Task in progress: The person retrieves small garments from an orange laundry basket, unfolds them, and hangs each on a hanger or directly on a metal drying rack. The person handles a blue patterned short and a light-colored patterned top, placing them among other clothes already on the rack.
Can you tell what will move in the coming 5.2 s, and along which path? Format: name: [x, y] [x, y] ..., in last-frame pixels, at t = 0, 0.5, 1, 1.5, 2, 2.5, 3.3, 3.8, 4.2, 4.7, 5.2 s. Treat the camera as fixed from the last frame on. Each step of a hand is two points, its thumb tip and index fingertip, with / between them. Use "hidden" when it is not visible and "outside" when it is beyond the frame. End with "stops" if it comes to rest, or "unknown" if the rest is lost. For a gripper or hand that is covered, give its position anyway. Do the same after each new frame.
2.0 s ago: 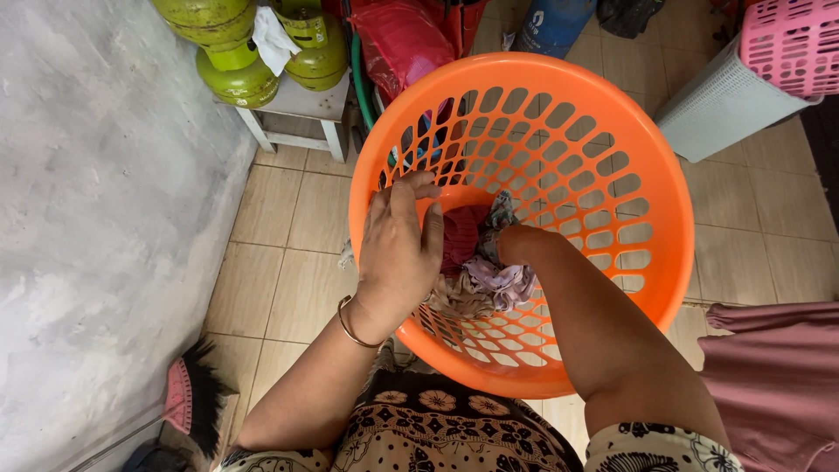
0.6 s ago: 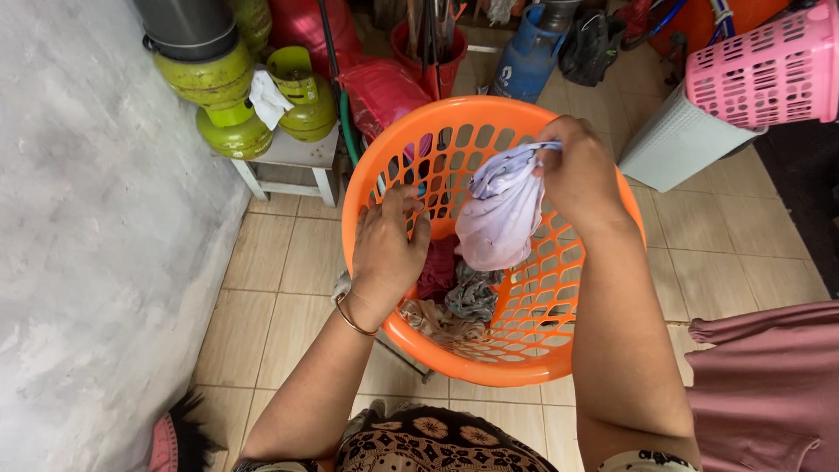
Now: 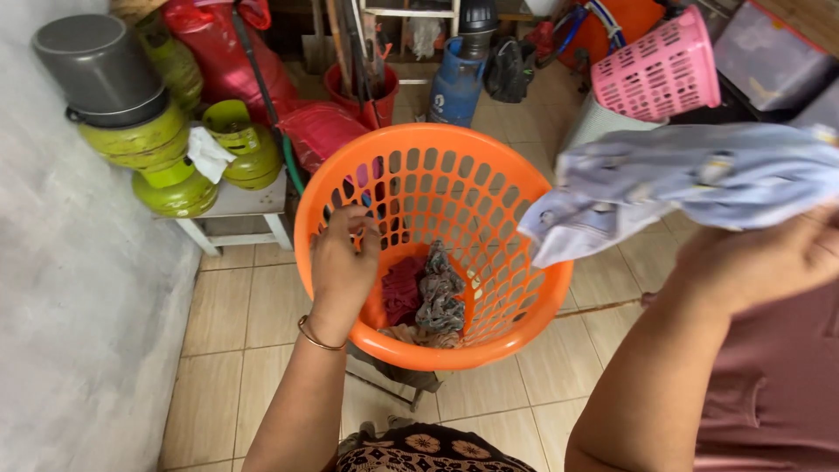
light blue penguin-print baby top: [669, 184] [683, 361] [634, 370] [662, 404] outside outside outside outside outside outside outside
left hand: [372, 226]/[367, 211] [531, 278]/[546, 273] [633, 353]/[637, 343] [668, 338]/[661, 354] outside/[773, 438] outside outside outside outside outside outside
right hand: [818, 178]/[820, 185] [712, 315]/[755, 301] [689, 352]/[717, 320] [712, 400]/[743, 373] [750, 468]/[809, 440] outside outside outside outside outside outside

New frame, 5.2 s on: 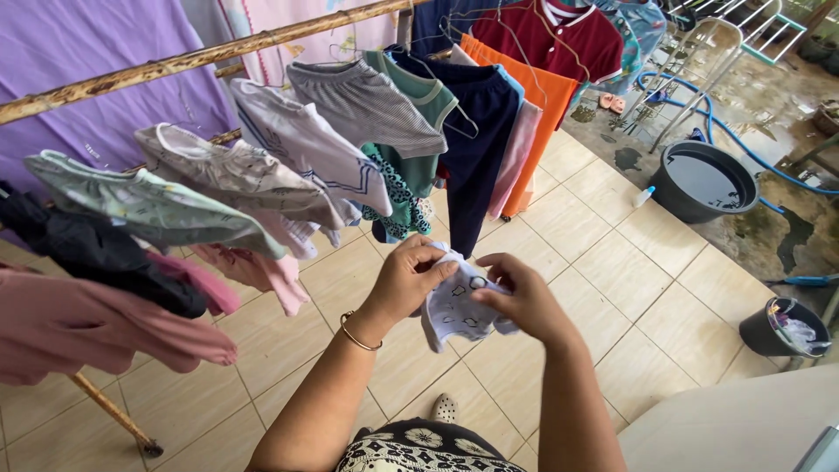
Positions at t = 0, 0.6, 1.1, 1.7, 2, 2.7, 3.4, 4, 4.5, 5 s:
light blue penguin-print baby top: [459, 302] [501, 265] [545, 254] [601, 250] [626, 228] [656, 133] [647, 93] [656, 51] stops
left hand: [455, 264]/[450, 263] [471, 225]/[479, 207] [508, 208]/[519, 201] [568, 203]/[571, 197] [600, 180]/[601, 175] [636, 96]/[638, 94] [637, 58]/[638, 56] [654, 31]/[656, 27] stops
right hand: [472, 300]/[477, 266] [543, 263]/[530, 245] [586, 242]/[577, 221] [643, 254]/[637, 231] [668, 237]/[662, 215] [696, 135]/[689, 118] [675, 101]/[665, 91] [665, 49]/[659, 44] [643, 12]/[641, 8] outside/[650, 0]

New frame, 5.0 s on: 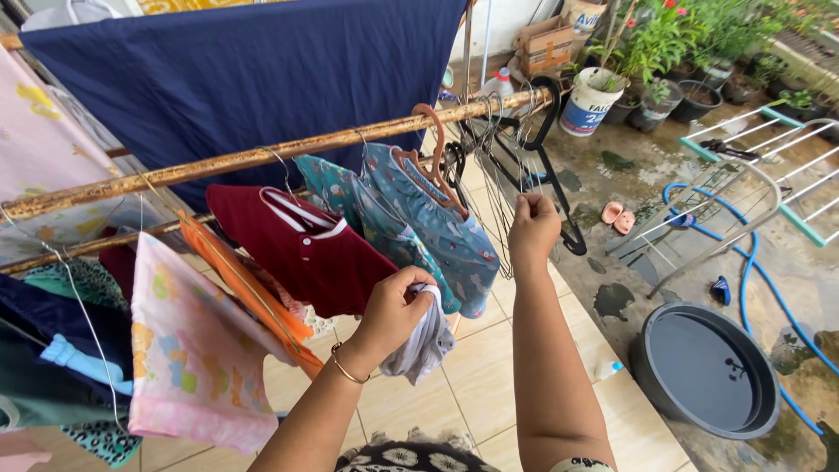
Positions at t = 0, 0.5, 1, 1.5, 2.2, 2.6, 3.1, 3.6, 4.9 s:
light blue penguin-print baby top: [423, 341] [412, 344] [420, 339] [457, 338] [460, 363] [500, 381] [464, 396] [487, 387] [493, 421]
thin wire hanger: [511, 184] [531, 208] [581, 324] [577, 442] [538, 409] [559, 413] [560, 399] [571, 390] [513, 361]
left hand: [429, 294]/[435, 286] [424, 295]/[430, 287] [441, 288]/[445, 282] [471, 294]/[479, 289] [515, 351]/[526, 345] [534, 352]/[545, 339] [542, 354]/[538, 348] [553, 378]/[552, 370] [487, 331]/[492, 331]
right hand: [523, 199]/[518, 199] [554, 265]/[551, 258] [630, 383]/[630, 368] outside [582, 451]/[585, 437] [598, 461]/[601, 452] [622, 439]/[624, 450] [519, 390]/[536, 376] [644, 464]/[638, 451]

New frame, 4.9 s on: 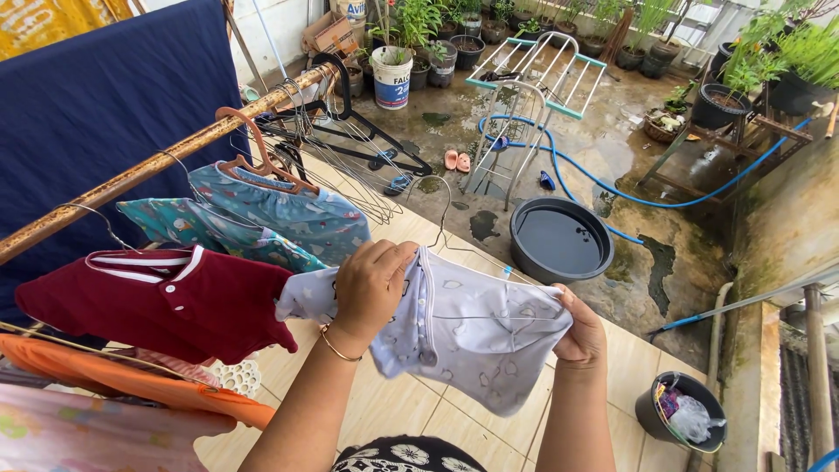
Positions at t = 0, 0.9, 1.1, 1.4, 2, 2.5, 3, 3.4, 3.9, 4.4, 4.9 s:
light blue penguin-print baby top: [452, 325] [447, 311] [442, 307] [435, 285] [446, 346] [489, 316] [484, 309] [452, 271] [453, 230] [423, 214] [394, 261]
thin wire hanger: [443, 273] [455, 272] [438, 265] [439, 261] [478, 307] [519, 290] [504, 274] [460, 237] [455, 202] [420, 191] [385, 229]
left hand: [411, 251]/[414, 251] [430, 263]/[433, 258] [408, 258]/[412, 251] [409, 261]/[413, 256] [446, 293]/[441, 294] [403, 273]/[403, 266] [418, 264]/[419, 235] [418, 239]/[419, 238] [419, 218]/[418, 216] [387, 210]/[387, 210] [351, 250]/[351, 251]
right hand: [561, 293]/[554, 288] [459, 301]/[471, 299] [443, 316]/[454, 302] [494, 284]/[495, 277] [507, 271]/[492, 274] [583, 254]/[567, 253] [545, 239]/[532, 238] [557, 221]/[561, 219] [463, 224]/[469, 217] [473, 176]/[473, 164] [427, 202]/[419, 197]

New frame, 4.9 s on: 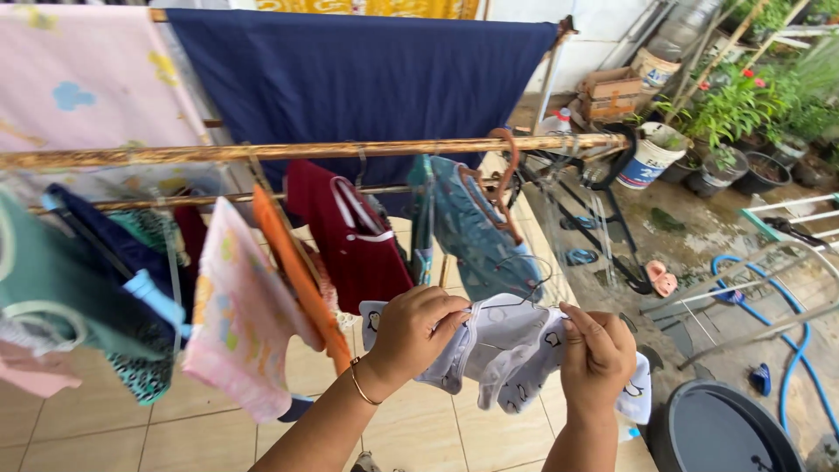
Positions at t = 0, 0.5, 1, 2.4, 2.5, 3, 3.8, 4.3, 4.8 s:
light blue penguin-print baby top: [498, 347] [351, 375] [271, 436] [229, 315] [224, 293] [191, 275] [263, 259] [298, 247] [313, 235]
thin wire hanger: [511, 312] [415, 319] [341, 351] [254, 249] [246, 227] [195, 221] [271, 190] stops
left hand: [467, 310]/[467, 310] [255, 340]/[220, 307] [150, 402]/[156, 379] [178, 334]/[172, 307] [186, 324]/[174, 292] [150, 307]/[127, 272] [240, 299]/[204, 270] [243, 279]/[213, 259] [280, 250]/[273, 229]
right hand: [572, 317]/[568, 306] [463, 329]/[464, 316] [373, 365]/[372, 350] [295, 300]/[283, 270] [280, 279]/[266, 250] [237, 258]/[220, 234] [279, 276]/[289, 256] [305, 253]/[308, 255] [318, 250]/[319, 249]

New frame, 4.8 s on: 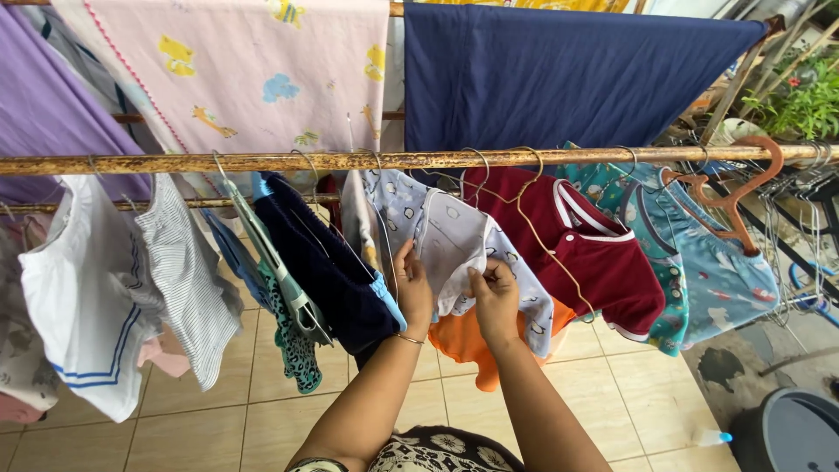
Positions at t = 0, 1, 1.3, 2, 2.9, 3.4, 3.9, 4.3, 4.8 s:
light blue penguin-print baby top: [459, 249] [458, 228] [456, 241] [456, 246] [454, 265] [453, 267] [449, 263] stops
left hand: [415, 261]/[410, 238] [425, 236]/[423, 238] [431, 252]/[433, 247] [422, 255]/[421, 254] [432, 270]/[434, 269] [446, 276]/[441, 269] [426, 274]/[424, 270] [427, 274]/[415, 271] [421, 276]/[415, 272]
right hand: [470, 267]/[472, 266] [453, 242]/[454, 245] [443, 248]/[442, 249] [440, 255]/[446, 256] [445, 272]/[438, 271] [434, 277]/[440, 275] [431, 282]/[436, 277] [438, 284]/[436, 274] [446, 292]/[444, 286]

